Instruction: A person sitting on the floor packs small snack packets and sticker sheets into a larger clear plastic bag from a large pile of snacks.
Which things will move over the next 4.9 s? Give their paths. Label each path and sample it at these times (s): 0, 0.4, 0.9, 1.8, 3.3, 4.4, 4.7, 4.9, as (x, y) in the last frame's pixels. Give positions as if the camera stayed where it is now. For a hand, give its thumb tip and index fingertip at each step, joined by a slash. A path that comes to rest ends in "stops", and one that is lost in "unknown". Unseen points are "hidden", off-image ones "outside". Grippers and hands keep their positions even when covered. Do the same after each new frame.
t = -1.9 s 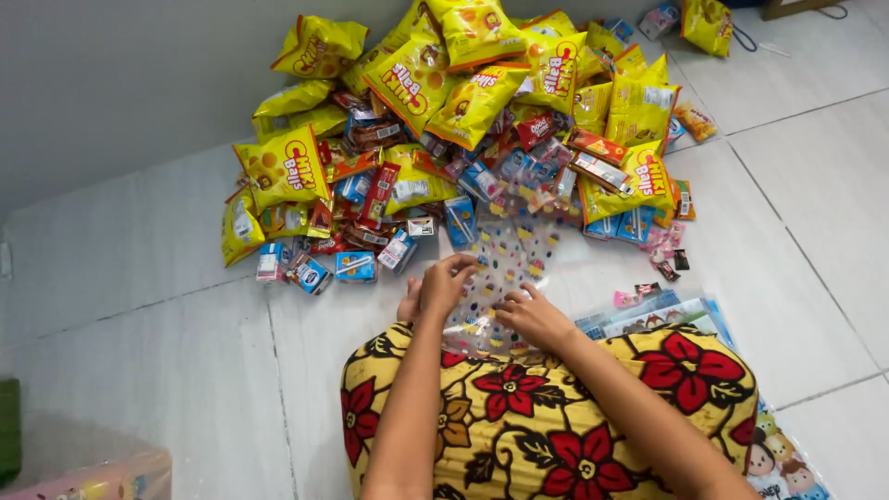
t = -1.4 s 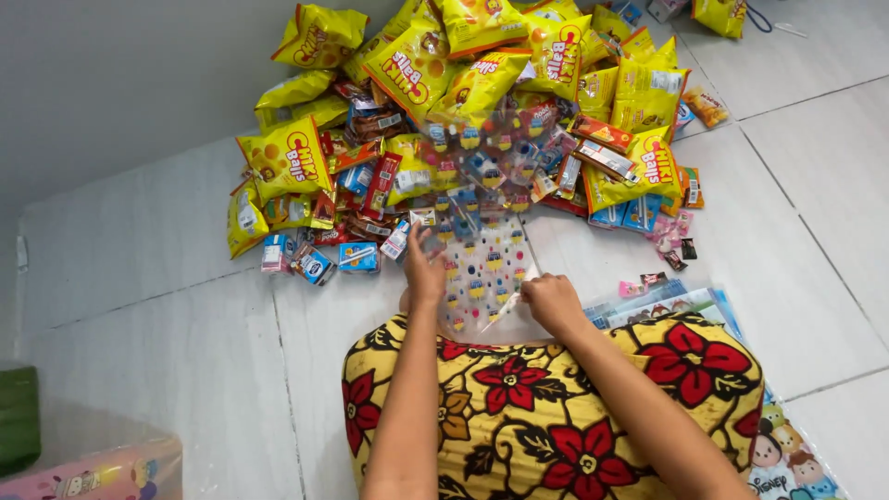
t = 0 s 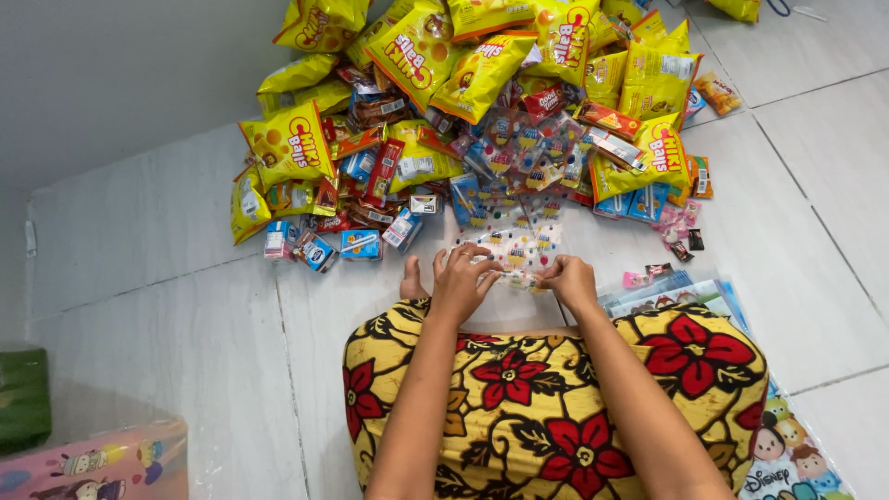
small blue milk carton: (424, 204) (424, 204) (424, 204) (439, 248) (482, 261) stops
orange and silver wafer bar: (611, 153) (611, 153) (611, 153) (611, 153) (611, 153) (611, 153) (581, 172) (579, 202)
orange and silver wafer bar: (617, 144) (617, 144) (617, 144) (617, 144) (617, 144) (617, 144) (604, 172) (567, 238)
left hand: (497, 272)/(501, 270) (476, 274)/(492, 268) (456, 228)/(451, 198) (447, 235)/(424, 232) (467, 271)/(484, 241) (475, 256)/(481, 242) (471, 259)/(477, 245) (466, 262)/(471, 250)
right hand: (536, 285)/(544, 279) (509, 286)/(521, 260) (543, 277)/(537, 259) (535, 294)/(524, 266) (544, 262)/(529, 246) (588, 183)/(578, 182) (588, 194)/(593, 192) (594, 206)/(606, 207)

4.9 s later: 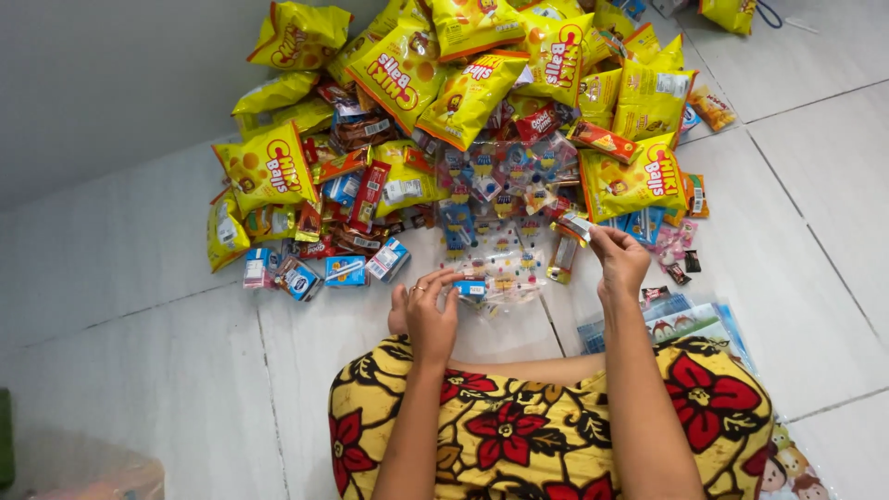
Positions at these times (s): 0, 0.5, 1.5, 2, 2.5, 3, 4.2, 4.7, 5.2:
orange and silver wafer bar: (572, 225) (520, 304) (511, 390) (517, 449) (515, 379) (573, 303) (372, 308) (408, 298) (457, 282)
left hand: (455, 291)/(460, 279) (510, 320)/(499, 291) (531, 390)/(510, 373) (532, 446)/(523, 430) (522, 380)/(525, 364) (566, 306)/(560, 286) (355, 301)/(360, 284) (399, 289)/(397, 278) (451, 282)/(451, 265)
right hand: (588, 227)/(599, 228) (555, 296)/(567, 281) (491, 387)/(501, 370) (495, 436)/(485, 407) (493, 401)/(484, 393) (514, 359)/(504, 351) (471, 381)/(473, 369) (487, 374)/(482, 358) (499, 363)/(492, 348)

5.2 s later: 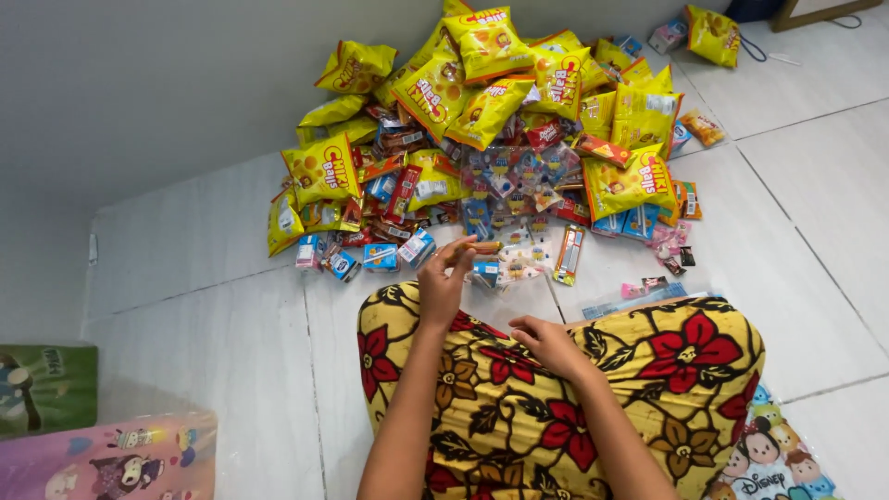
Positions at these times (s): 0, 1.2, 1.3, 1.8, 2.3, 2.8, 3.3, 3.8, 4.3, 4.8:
clear cupcake-print plastic bag: (508, 233) (515, 242) (514, 242) (504, 246) (509, 253) (513, 246) (516, 248) (506, 249) stops
orange and silver wafer bar: (479, 249) (500, 256) stops
long red snack packet: (403, 193) (403, 193) (403, 193) (399, 193) (486, 204) (508, 254) (524, 259) (514, 254) stops
brown snack packet: (392, 231) (392, 231) (392, 231) (392, 231) (392, 231) (392, 231) (392, 231) (392, 231) (387, 224) (457, 217)
left hand: (474, 249)/(475, 238) (502, 255)/(504, 251) (491, 242)/(494, 238) (412, 224)/(404, 215) (463, 215)/(469, 214) (497, 242)/(500, 244) (509, 253)/(509, 251) (441, 217)/(445, 212) (396, 232)/(402, 223) (459, 202)/(453, 205)
right hand: (513, 333)/(507, 323) (568, 251)/(567, 237) (563, 257)/(560, 244) (551, 280)/(536, 263) (551, 278)/(542, 263) (540, 268)/(541, 261) stops

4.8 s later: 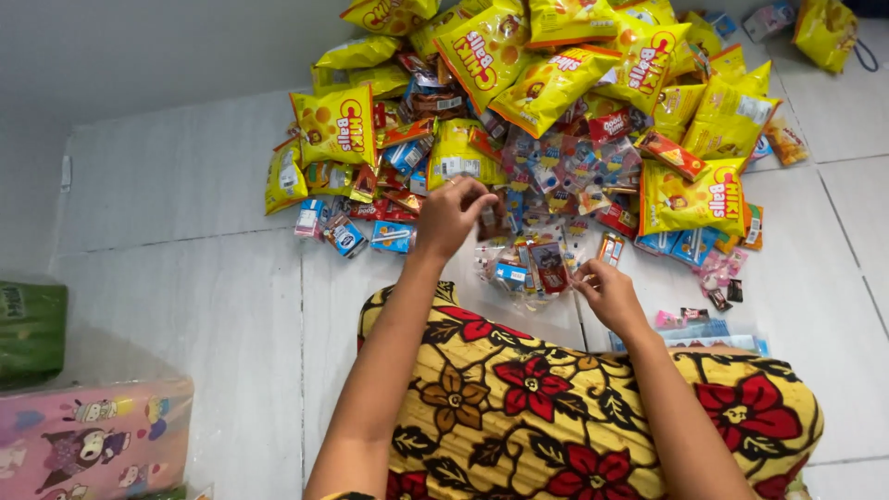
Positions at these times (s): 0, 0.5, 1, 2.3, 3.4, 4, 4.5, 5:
clear cupcake-print plastic bag: (531, 250) (546, 251) (542, 251) (527, 251) (532, 251) (546, 251) (555, 255) (562, 256)
brown snack packet: (490, 218) (556, 268) (551, 280) stops
small dark candy packet: hidden hidden hidden (456, 204) (465, 201) (553, 262) hidden hidden
left hand: (494, 199)/(485, 199) (542, 266)/(535, 258) (542, 279)/(542, 271) (464, 220)/(467, 207) (474, 226)/(474, 226) (546, 277)/(550, 273) (547, 257)/(552, 255) (531, 247)/(539, 245)
right hand: (575, 286)/(576, 281) (578, 286)/(580, 281) (575, 289)/(577, 285) (571, 290)/(569, 286) (570, 294)/(571, 289) (576, 293)/(575, 287) (589, 302)/(596, 296) (640, 306)/(649, 300)

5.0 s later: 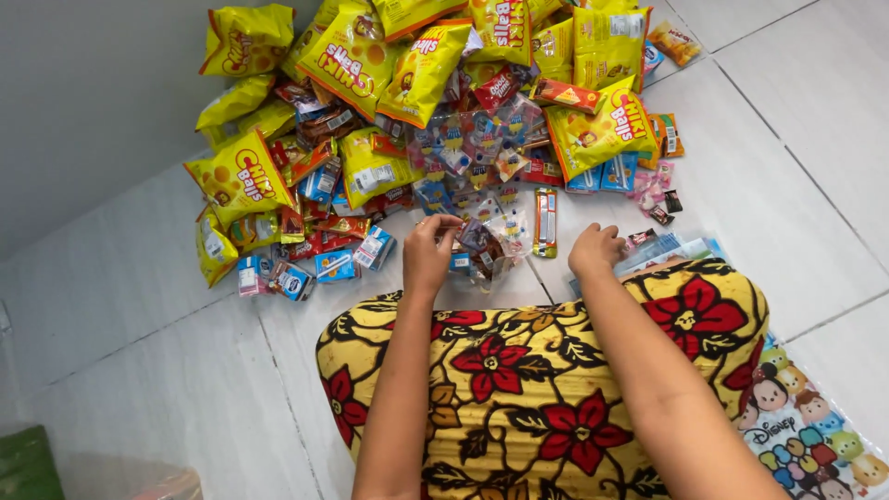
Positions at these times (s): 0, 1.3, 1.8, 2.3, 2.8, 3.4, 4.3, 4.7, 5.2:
clear cupcake-print plastic bag: (486, 229) (472, 229) (467, 235) (469, 231) (477, 227) (472, 200) (465, 217) (461, 228) (473, 226)
small blue milk carton: (461, 261) (461, 261) (461, 261) (461, 261) (454, 256) (450, 239) (452, 239) (451, 248) (457, 247)
brown snack packet: (485, 254) (485, 254) (485, 254) (485, 254) (495, 254) (483, 225) (483, 227) (482, 239) (489, 238)
small pink candy packet: (621, 244) (483, 234) hidden hidden hidden hidden hidden hidden hidden
left hand: (456, 231)/(461, 226) (440, 234)/(445, 230) (425, 262)/(431, 256) (435, 264)/(435, 264) (428, 258)/(428, 258) (413, 236)/(416, 238) (391, 223)/(395, 228) (389, 232)/(390, 235) (419, 257)/(415, 253)
right hand: (590, 246)/(597, 236) (478, 238)/(485, 228) (481, 244)/(482, 241) (501, 238)/(499, 242) (510, 259)/(511, 251) (531, 221)/(534, 219) (543, 200)/(543, 206) (536, 206)/(537, 210) (519, 234)/(531, 225)

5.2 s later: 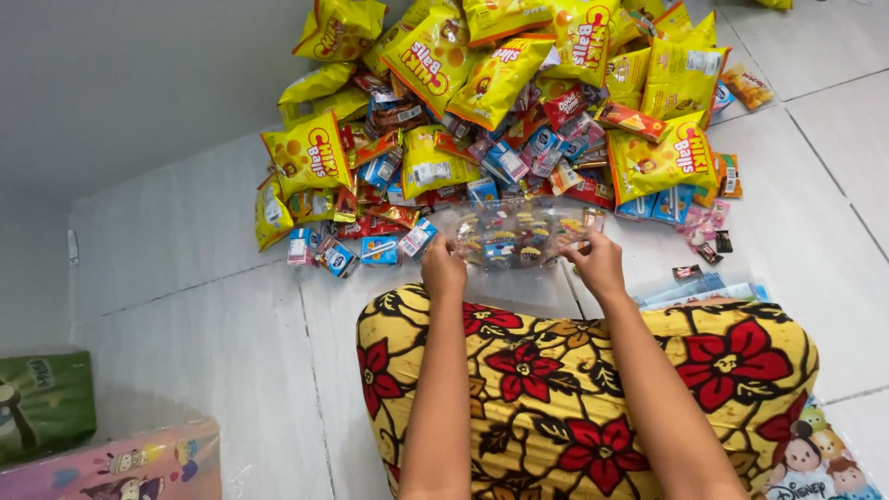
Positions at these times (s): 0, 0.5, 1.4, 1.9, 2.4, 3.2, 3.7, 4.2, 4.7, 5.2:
clear cupcake-print plastic bag: (517, 233) (517, 195) (522, 202) (515, 169) (560, 131) (572, 110) (600, 109) (570, 99) (621, 85) (609, 85)
small blue milk carton: (499, 251) (507, 232) (505, 259) (499, 256) (518, 248) (521, 240) (525, 238) (506, 228) stops
brown snack packet: (532, 247) (537, 234) (533, 258) (532, 248) (563, 223) (575, 206) (581, 200) (564, 207) (573, 205) (572, 200)
left hand: (459, 255)/(456, 250) (458, 221)/(455, 229) (457, 222)/(451, 226) (476, 242)/(473, 245) (517, 255)/(504, 233) (499, 230)/(498, 226) (504, 241)/(501, 228) (513, 262)/(488, 209) (499, 232)/(481, 217) (472, 215)/(473, 226)
right hand: (561, 248)/(575, 241) (576, 221)/(578, 226) (578, 217)/(590, 214) (505, 269)/(527, 256) (540, 252)/(549, 231) (544, 242)/(552, 214) (540, 242)/(549, 216) (533, 252)/(544, 226) (530, 242)/(543, 228) (529, 241)/(541, 219)

